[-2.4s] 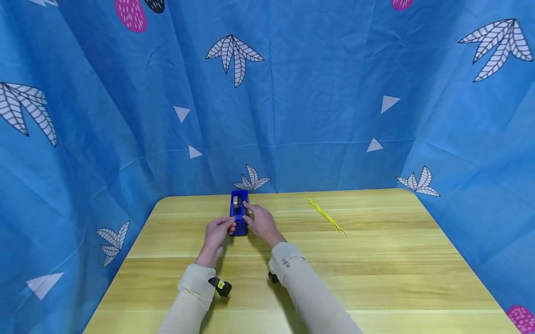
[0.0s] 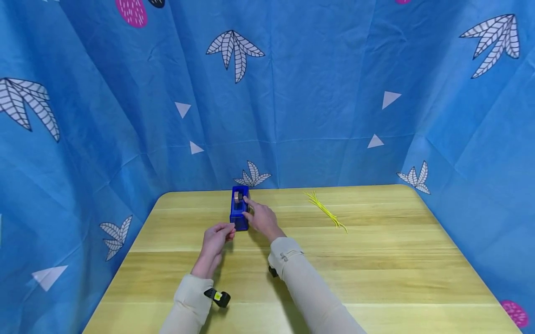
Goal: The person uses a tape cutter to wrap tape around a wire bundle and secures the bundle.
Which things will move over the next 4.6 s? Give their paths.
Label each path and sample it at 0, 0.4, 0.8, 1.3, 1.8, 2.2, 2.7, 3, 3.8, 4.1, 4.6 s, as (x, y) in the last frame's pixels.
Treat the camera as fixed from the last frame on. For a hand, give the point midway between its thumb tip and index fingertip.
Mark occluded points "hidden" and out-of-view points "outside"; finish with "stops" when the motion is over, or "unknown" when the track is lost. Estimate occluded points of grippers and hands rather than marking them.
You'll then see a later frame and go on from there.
clear tape strip: (235, 216) (234, 219) (234, 222) (234, 224) (232, 227) (231, 231) (231, 232) (230, 235) (232, 238) stops
left hand: (237, 224) (236, 229) (237, 234) (236, 238) (235, 241) (235, 246) (235, 248) (235, 252) (236, 258) stops

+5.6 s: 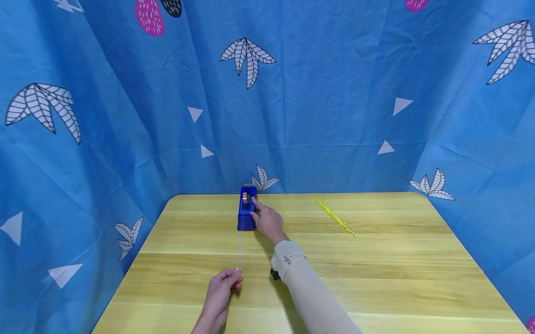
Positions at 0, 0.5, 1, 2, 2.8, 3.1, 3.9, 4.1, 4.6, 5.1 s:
right hand: (254, 204) (254, 204) (255, 204) (340, 208) (340, 219) (338, 222) stops

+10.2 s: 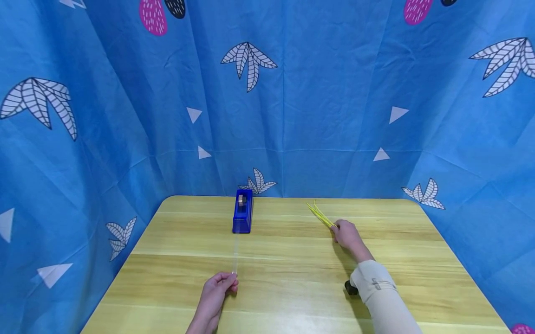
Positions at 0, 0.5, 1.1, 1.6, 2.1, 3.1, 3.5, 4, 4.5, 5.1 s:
yellow wire bundle: (329, 224) (329, 223) (327, 224) (325, 227) (324, 226) (313, 228) (297, 235) (277, 246) (271, 251) (252, 254)
right hand: (332, 229) (333, 229) (331, 230) (329, 231) (327, 228) (320, 229) (304, 238) (285, 248) (280, 253) (263, 256)

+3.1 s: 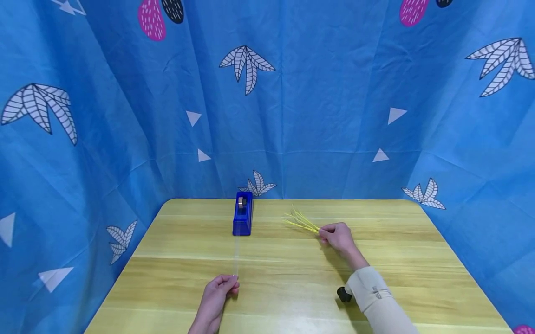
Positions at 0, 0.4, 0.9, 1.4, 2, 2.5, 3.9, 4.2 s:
yellow wire bundle: (313, 229) (297, 237) (277, 248) (271, 253) (252, 256) (239, 258) (230, 266) (230, 266)
right hand: (320, 231) (304, 239) (285, 250) (280, 255) (263, 258) (249, 259) (243, 267) (243, 266)

